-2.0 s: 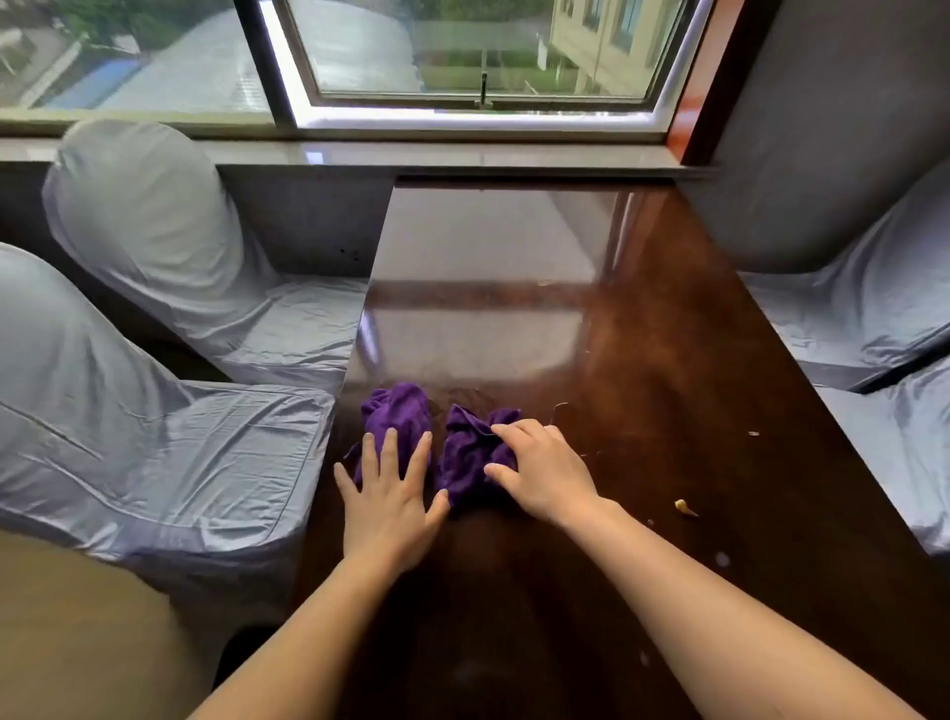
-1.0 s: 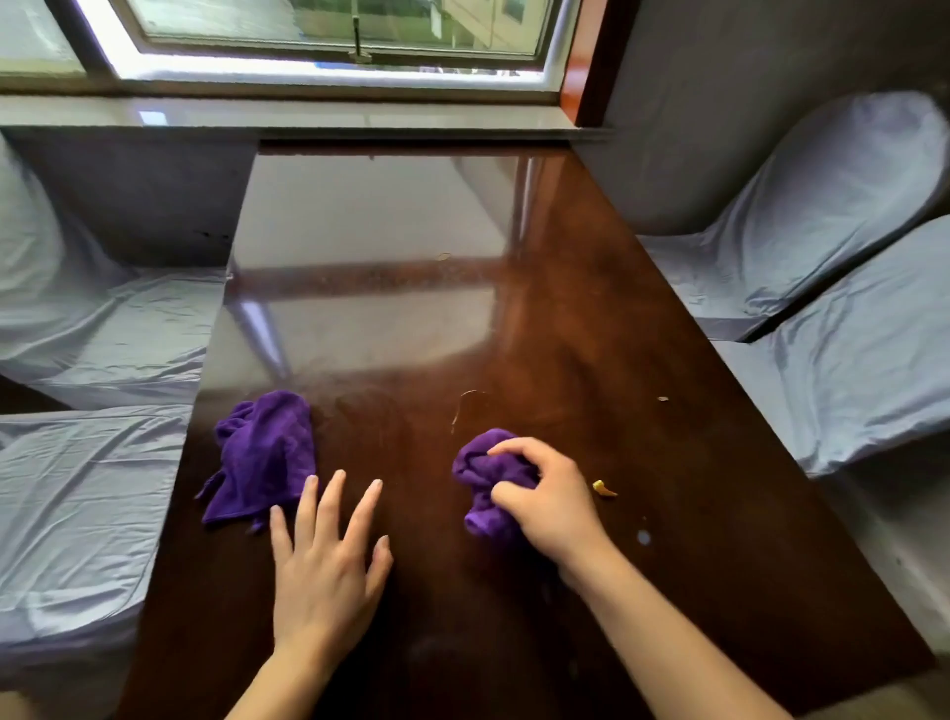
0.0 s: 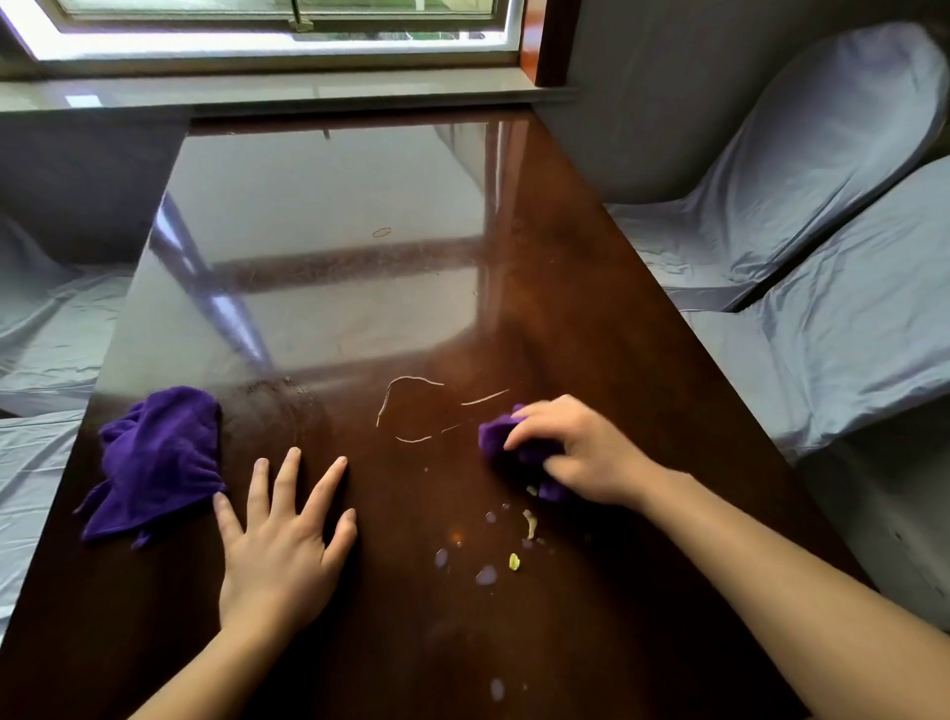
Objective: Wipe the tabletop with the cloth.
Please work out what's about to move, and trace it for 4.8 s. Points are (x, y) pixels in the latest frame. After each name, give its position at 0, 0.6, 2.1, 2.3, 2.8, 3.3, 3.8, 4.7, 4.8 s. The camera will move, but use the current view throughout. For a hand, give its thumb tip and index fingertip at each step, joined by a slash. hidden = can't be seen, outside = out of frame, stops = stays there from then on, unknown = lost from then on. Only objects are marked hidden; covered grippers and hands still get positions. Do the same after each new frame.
dark purple cloth: (522, 448) (528, 470) (623, 478) (589, 528) (487, 512) (435, 605) (437, 645) (342, 670) (262, 709)
yellow-orange food scraps: (530, 524) (530, 524) (525, 589) (525, 589) (525, 589) (525, 589) (405, 665) (324, 696) outside
left hand: (347, 510)/(333, 454) (348, 508)/(333, 455) (347, 510)/(333, 456) (348, 509)/(332, 457) (303, 505)/(312, 482) (305, 506)/(318, 488) (305, 509)/(319, 490) outside/(143, 662) outside/(134, 671)
right hand: (559, 462)/(509, 448) (570, 486)/(516, 472) (637, 508)/(610, 457) (594, 589)/(562, 518) (495, 526)/(481, 472) (493, 624)/(453, 569) (426, 694)/(421, 619) outside/(325, 648) outside/(263, 667)

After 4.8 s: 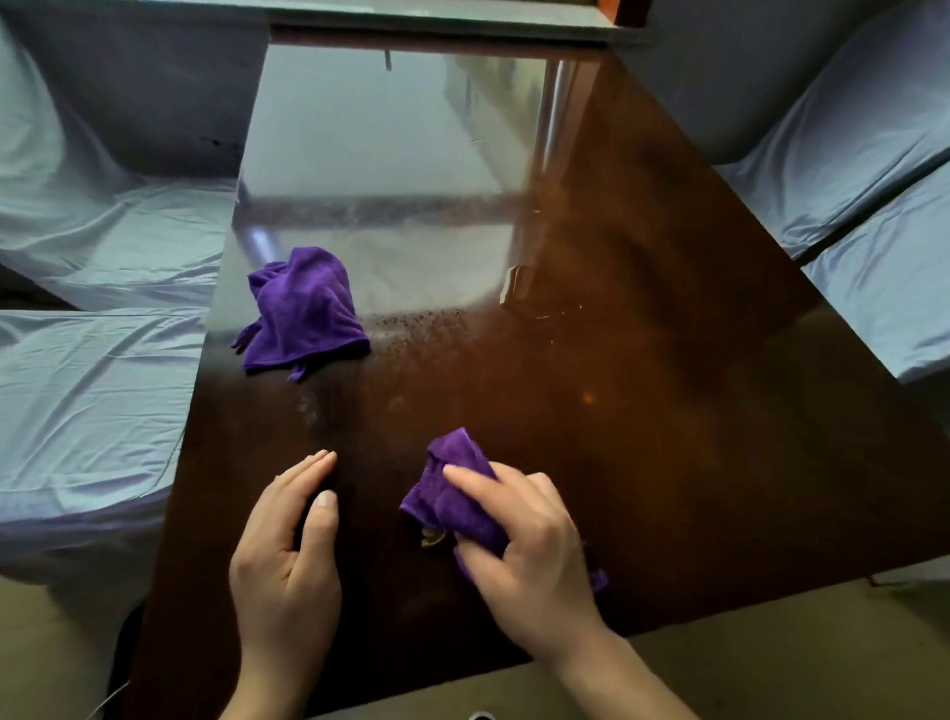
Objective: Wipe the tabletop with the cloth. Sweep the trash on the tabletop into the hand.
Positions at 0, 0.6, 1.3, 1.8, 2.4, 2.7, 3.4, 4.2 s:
dark purple cloth: (454, 497) (472, 495) (423, 518) (199, 585) (262, 632) (150, 646) (269, 526) (36, 615)
yellow-orange food scraps: (432, 537) (441, 530) (322, 588) (279, 610) (222, 640) (134, 671) (164, 653) (107, 706)
left hand: (324, 496)/(337, 456) (214, 514)/(251, 465) (59, 605)/(131, 552) (75, 601)/(140, 549) (82, 606)/(146, 551) (84, 606)/(146, 553) (110, 607)/(165, 558) (53, 661)/(92, 610)
right hand: (468, 530)/(455, 462) (472, 540)/(477, 475) (406, 555)/(420, 491) (190, 609)/(204, 534) (238, 698)/(251, 614) (104, 706)/(147, 616) (242, 552)/(277, 460) (18, 646)/(27, 549)

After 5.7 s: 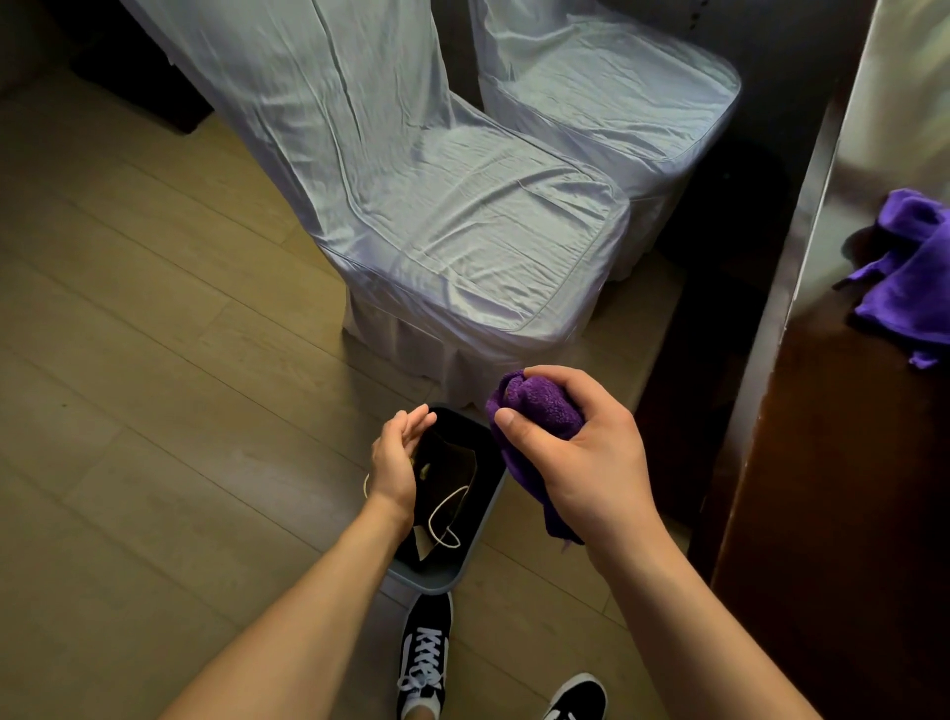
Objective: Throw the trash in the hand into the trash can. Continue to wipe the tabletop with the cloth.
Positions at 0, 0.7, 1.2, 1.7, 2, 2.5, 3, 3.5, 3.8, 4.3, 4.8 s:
dark purple cloth: (534, 428) (547, 435) outside outside outside outside outside outside stops
lighter purple cloth: (908, 275) (908, 275) (908, 275) (908, 275) (908, 275) (908, 275) (908, 275) (923, 279) outside outside outside
left hand: (402, 419)/(430, 410) (433, 399)/(439, 379) (719, 341)/(770, 329) outside outside outside outside outside outside outside outside
right hand: (498, 412)/(523, 379) (509, 396)/(532, 374) outside/(948, 391) outside outside outside outside outside outside outside outside

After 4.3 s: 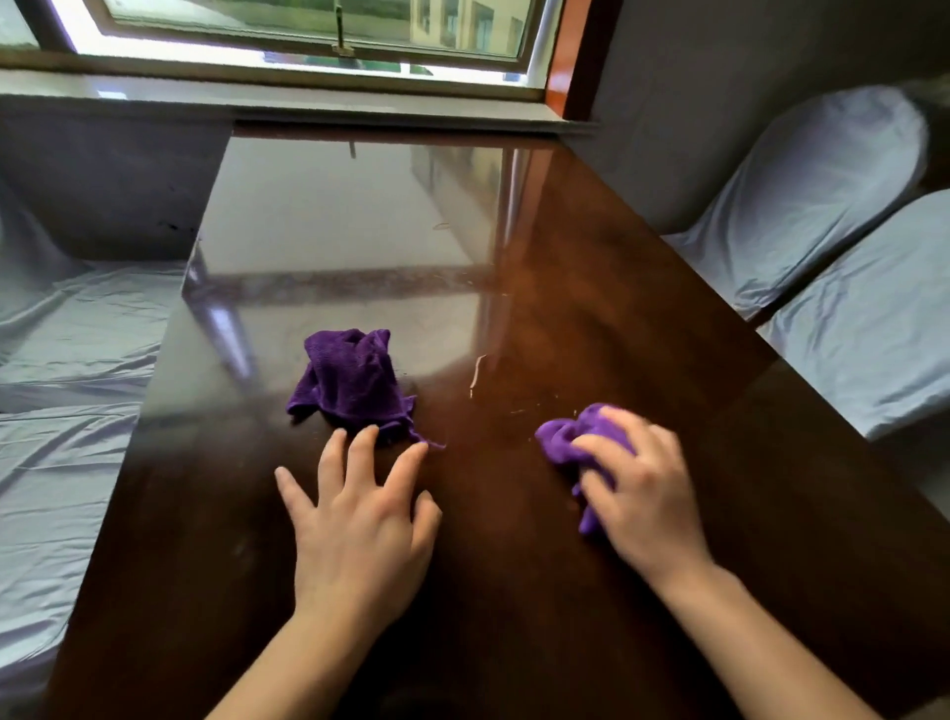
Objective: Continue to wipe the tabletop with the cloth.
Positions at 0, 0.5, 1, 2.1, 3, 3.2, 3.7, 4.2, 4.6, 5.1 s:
dark purple cloth: (352, 383) (352, 383) (352, 383) (352, 383) (352, 383) (352, 383) (352, 383) (334, 368) (321, 360) (329, 360)
lighter purple cloth: (586, 456) (590, 434) (564, 390) (514, 401) (474, 350) (452, 358) (512, 425) (467, 398) (417, 356) (498, 428)
left hand: (422, 500)/(415, 450) (431, 486)/(424, 432) (426, 485)/(422, 432) (425, 490)/(422, 443) (426, 488)/(421, 438) (426, 487)/(419, 438) (425, 484)/(397, 429) (353, 434)/(324, 414) (374, 427)/(352, 385) (352, 428)/(348, 394)
right hand: (586, 475)/(577, 445) (557, 454)/(541, 431) (537, 388)/(531, 374) (518, 392)/(494, 372) (480, 348)/(470, 329) (412, 360)/(408, 345) (501, 416)/(484, 400) (464, 434)/(454, 387) (403, 364)/(399, 336) (509, 449)/(501, 426)

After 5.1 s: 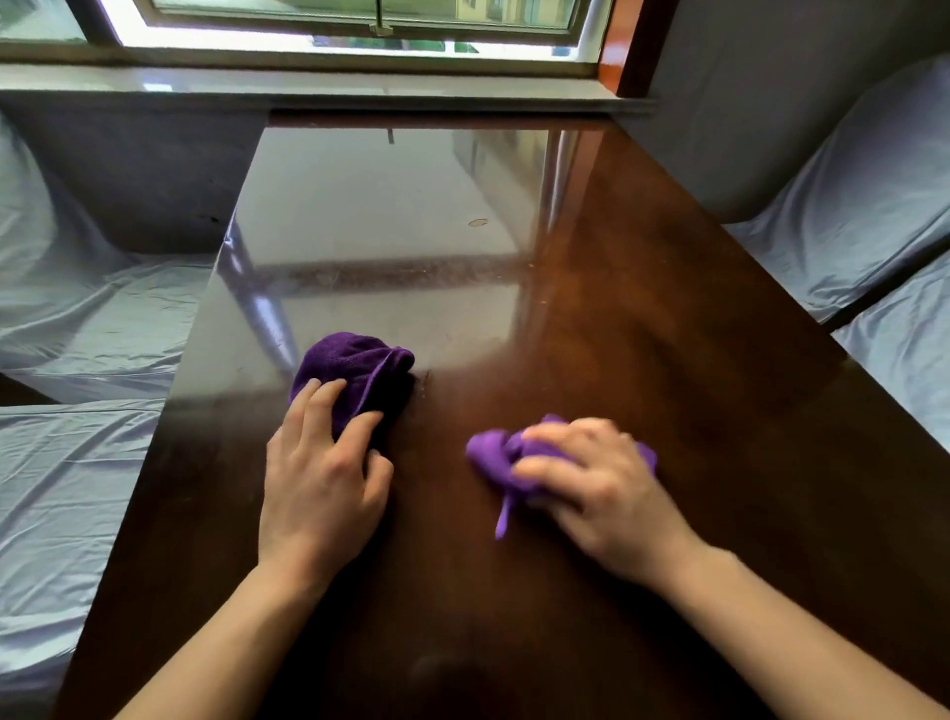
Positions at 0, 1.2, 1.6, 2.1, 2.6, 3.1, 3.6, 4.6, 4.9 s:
dark purple cloth: (350, 379) (302, 370) (304, 375) (286, 394) stops
lighter purple cloth: (534, 460) (408, 417) (415, 400) (634, 439) (702, 475) (620, 502) (700, 468) (884, 481) (686, 571)
left hand: (373, 457)/(370, 417) (317, 419)/(319, 364) (296, 411)/(288, 353) (464, 544)/(471, 469) (527, 524)/(510, 462) (510, 527)/(506, 466) (509, 523)/(504, 465) (514, 543)/(512, 479) (518, 525)/(499, 450)
right hand: (546, 487)/(537, 459) (361, 464)/(352, 458) (363, 381)/(381, 357) (614, 439)/(640, 433) (708, 468)/(732, 445) (615, 492)/(605, 496) (638, 487)/(642, 428) (843, 485)/(862, 453) (644, 619)/(634, 554)

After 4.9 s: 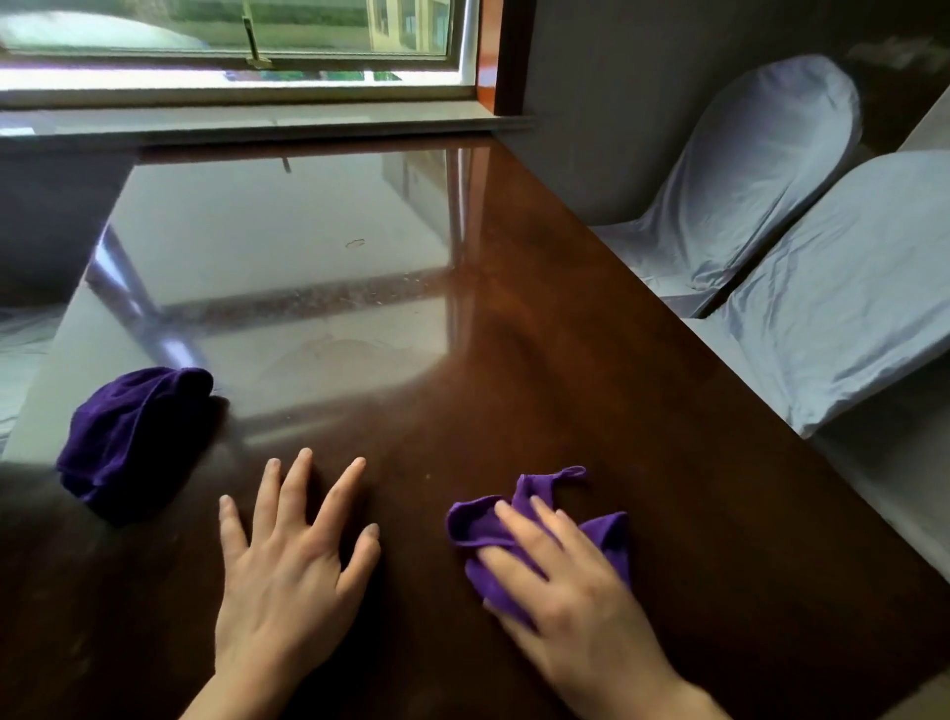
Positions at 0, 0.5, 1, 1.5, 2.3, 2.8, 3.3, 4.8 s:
lighter purple cloth: (531, 545) (528, 330) (433, 405) (481, 299) (465, 295) (403, 387) (330, 482) (318, 718)
left hand: (370, 528)/(357, 459) (370, 535)/(350, 483) (366, 542)/(347, 491) (369, 541)/(354, 486) (373, 543)/(355, 486) (348, 530)/(337, 498) (194, 587)/(209, 533) outside/(177, 637)
right hand: (494, 597)/(487, 538) (481, 320)/(495, 312) (415, 443)/(407, 409) (443, 280)/(458, 279) (422, 277)/(435, 272) (381, 438)/(365, 415) (276, 522)/(263, 487) outside

